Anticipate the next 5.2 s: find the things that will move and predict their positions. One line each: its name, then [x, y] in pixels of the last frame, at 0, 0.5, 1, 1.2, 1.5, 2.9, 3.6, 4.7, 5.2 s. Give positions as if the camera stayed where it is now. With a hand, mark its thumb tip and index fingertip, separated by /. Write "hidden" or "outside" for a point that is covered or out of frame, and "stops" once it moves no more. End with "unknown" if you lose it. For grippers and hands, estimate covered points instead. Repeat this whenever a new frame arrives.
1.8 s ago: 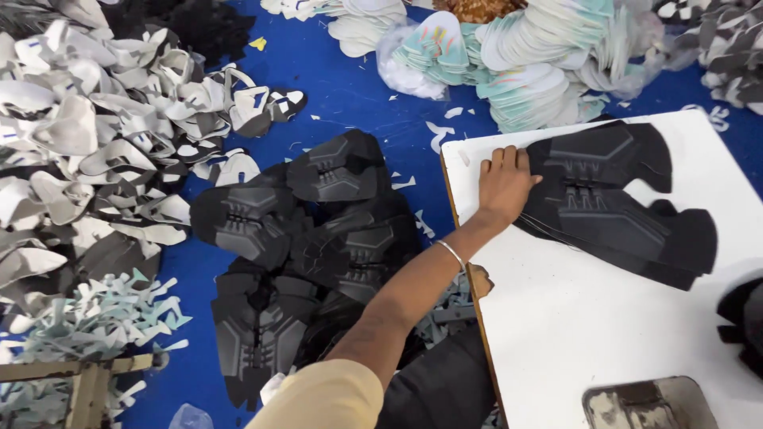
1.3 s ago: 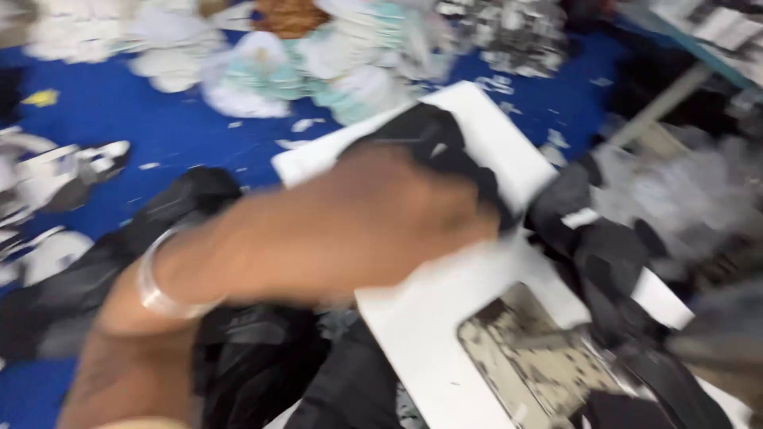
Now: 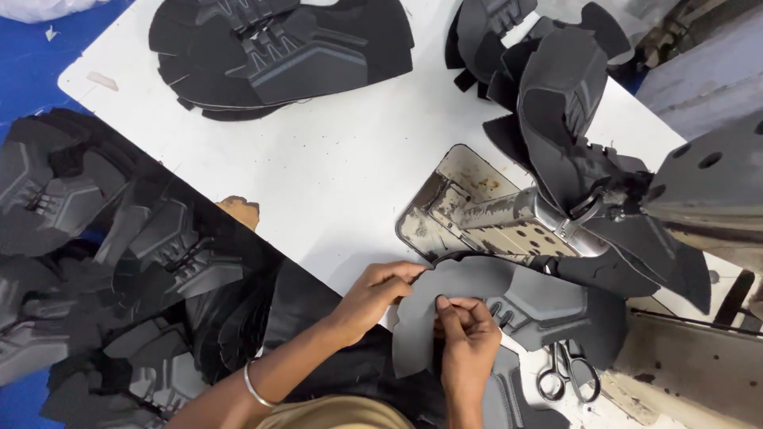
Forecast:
gray curved toe overlay: [439, 286] [439, 276] [424, 359] [421, 340] [421, 336] [428, 350] [469, 410] [395, 251] [392, 257]
black and gray shoe upper: [507, 316] [503, 317] [471, 405] [465, 407] [472, 414] [481, 416] outside [480, 300] [482, 298]
left hand: [410, 286]/[431, 275] [432, 288]/[427, 269] [407, 382]/[414, 360] [405, 374]/[402, 345] [454, 380]/[443, 349] [477, 399]/[464, 376] outside/[479, 417] [488, 228]/[502, 218] [497, 220]/[513, 211]
right hand: [444, 301]/[445, 305] [453, 314]/[452, 306] [567, 413]/[552, 372] [541, 393]/[540, 380] [548, 382]/[543, 382] [563, 411]/[547, 388] outside [604, 237]/[634, 215] [605, 232]/[620, 212]

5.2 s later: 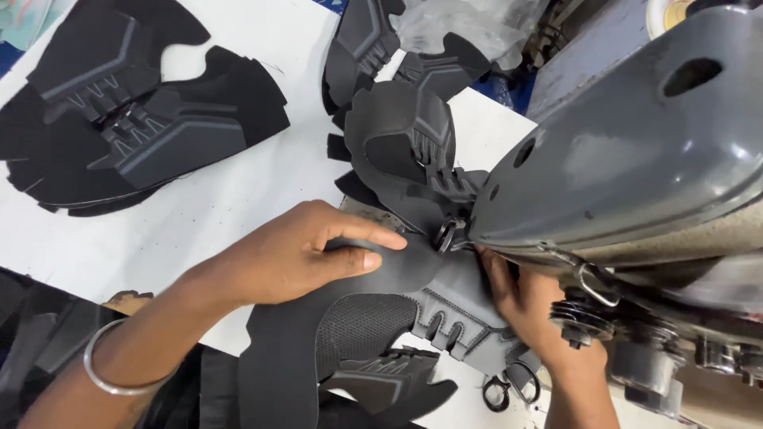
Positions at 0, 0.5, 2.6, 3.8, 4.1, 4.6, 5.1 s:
gray curved toe overlay: [308, 307] [339, 300] [428, 316] stops
black and gray shoe upper: [411, 328] [430, 299] [478, 273] stops
black and gray shoe upper: [415, 149] [415, 149] [380, 177] [246, 231] [184, 314] outside outside
black-handled scissors: [508, 379] [508, 379] [394, 320] [389, 281] [381, 283] [351, 289] [351, 289]
left hand: [376, 262]/[397, 247] [396, 256]/[415, 232] [332, 238]/[312, 245] [183, 268]/[167, 201] [188, 386]/[198, 342] outside/[284, 413] outside
right hand: [487, 251]/[496, 229] [472, 348]/[516, 312] [381, 385]/[389, 356] [386, 301]/[398, 280] unknown

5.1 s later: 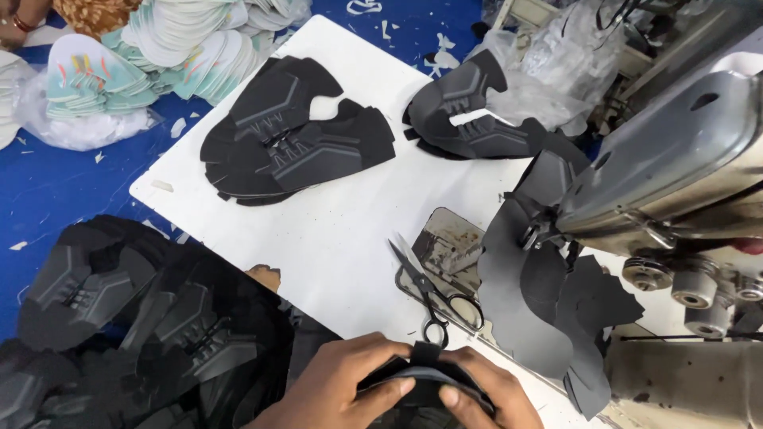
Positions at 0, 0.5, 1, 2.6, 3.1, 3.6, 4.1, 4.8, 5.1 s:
gray curved toe overlay: [507, 298] [507, 298] [507, 298] [507, 298] [492, 299] [498, 296] [500, 293] [505, 282] [505, 283]
black and gray shoe upper: [542, 268] [542, 268] [542, 268] [542, 268] [531, 252] [534, 249] stops
black and gray shoe upper: [417, 393] [422, 406] [413, 385] hidden [477, 91] stops
left hand: [407, 384]/[410, 357] [410, 404]/[404, 399] [408, 337]/[409, 352] unknown
right hand: [451, 381]/[441, 357] [454, 402]/[446, 382] [448, 352]/[438, 349] [571, 338]/[613, 310] [554, 326]/[527, 264] [575, 322]/[526, 260] [583, 312]/[524, 257] [569, 306]/[529, 247] [566, 311]/[530, 252]

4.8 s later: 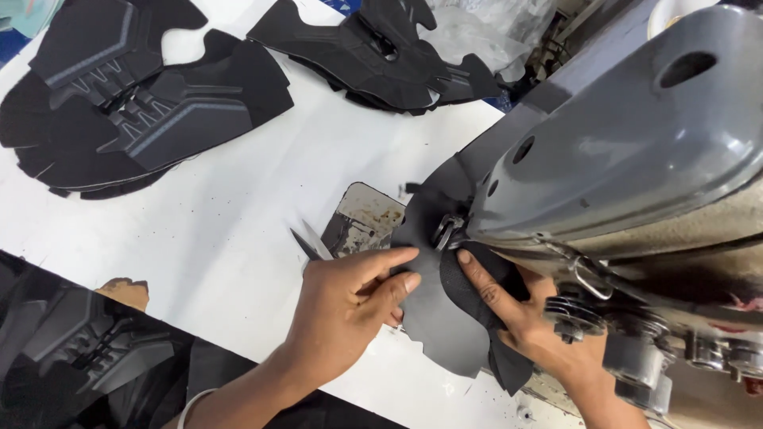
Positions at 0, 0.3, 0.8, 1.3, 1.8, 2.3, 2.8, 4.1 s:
gray curved toe overlay: [429, 304] [431, 304] [446, 291] [445, 295] [441, 295] [435, 297] [432, 300] [417, 276]
black and gray shoe upper: [465, 262] [469, 262] [479, 262] [478, 265] [474, 266] [472, 267] [476, 276] [480, 292]
left hand: [415, 283]/[418, 254] [415, 276]/[419, 245] [408, 299]/[420, 279] [409, 294]/[418, 280] [404, 288]/[416, 271] [402, 287]/[412, 271] [399, 299]/[411, 280] [390, 290]/[408, 271]
right hand: [506, 322]/[459, 260] [502, 326]/[461, 264] [505, 317]/[471, 252] [499, 342]/[471, 258] [491, 346]/[471, 257] [458, 350]/[476, 258] [439, 349]/[473, 253] [382, 337]/[467, 267]

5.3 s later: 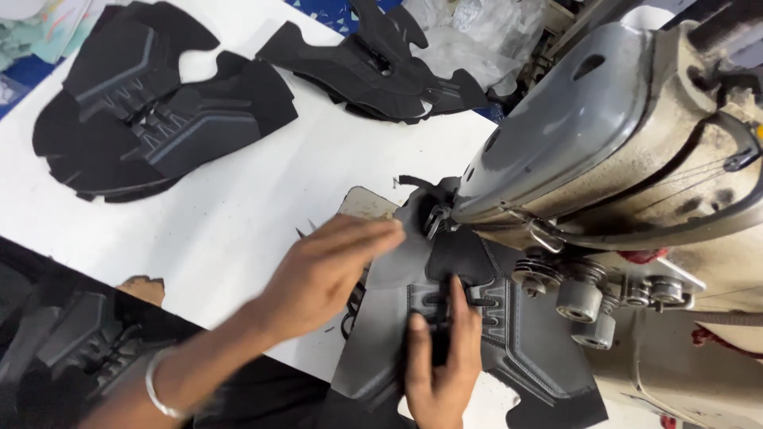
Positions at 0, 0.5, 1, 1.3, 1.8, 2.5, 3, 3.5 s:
gray curved toe overlay: [408, 232] [420, 235] [413, 236] [416, 228] [425, 204] [434, 153] [418, 126] [413, 116]
black and gray shoe upper: [459, 304] [469, 307] [459, 302] [458, 304] [465, 289] [467, 245] [462, 217] [445, 179]
left hand: [376, 262]/[402, 240] [392, 258]/[381, 267] [393, 260]/[371, 273] [395, 268]/[404, 246] [409, 249]/[416, 227] [424, 239]/[424, 220] [424, 218]/[429, 195] [404, 178]/[356, 111]
right hand: [407, 322]/[451, 280] [431, 325]/[454, 293] [431, 327]/[454, 296] [428, 326]/[453, 296] [440, 308]/[463, 280] [483, 258]/[488, 236] [539, 257]/[549, 246] [482, 315]/[511, 301]

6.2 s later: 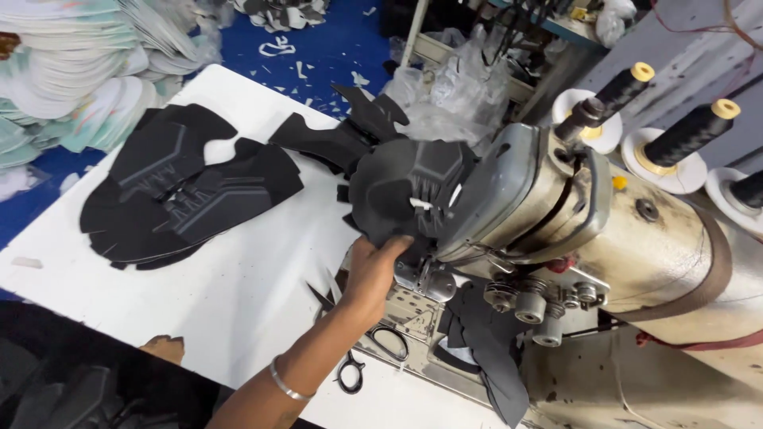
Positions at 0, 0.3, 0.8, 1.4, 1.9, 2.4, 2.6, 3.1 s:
gray curved toe overlay: [376, 179] [332, 199] [336, 225] stops
black and gray shoe upper: [417, 197] [373, 202] [391, 212] stops
black-handled scissors: [348, 334] [348, 334] [348, 334] [348, 334] [348, 334] [348, 334] [348, 334] [366, 338]
small metal cover plate: [408, 274] [408, 274] [408, 274] [415, 266] [371, 227] hidden hidden hidden
small metal bobbin: hidden hidden hidden hidden [407, 261] [409, 262] [398, 256] [304, 269]
left hand: [406, 238]/[408, 241] [375, 232]/[374, 242] [340, 299]/[343, 288] [407, 238]/[411, 234] [355, 221]/[365, 218] [403, 261]/[403, 250] [399, 254]/[401, 248] [309, 276]/[304, 259]

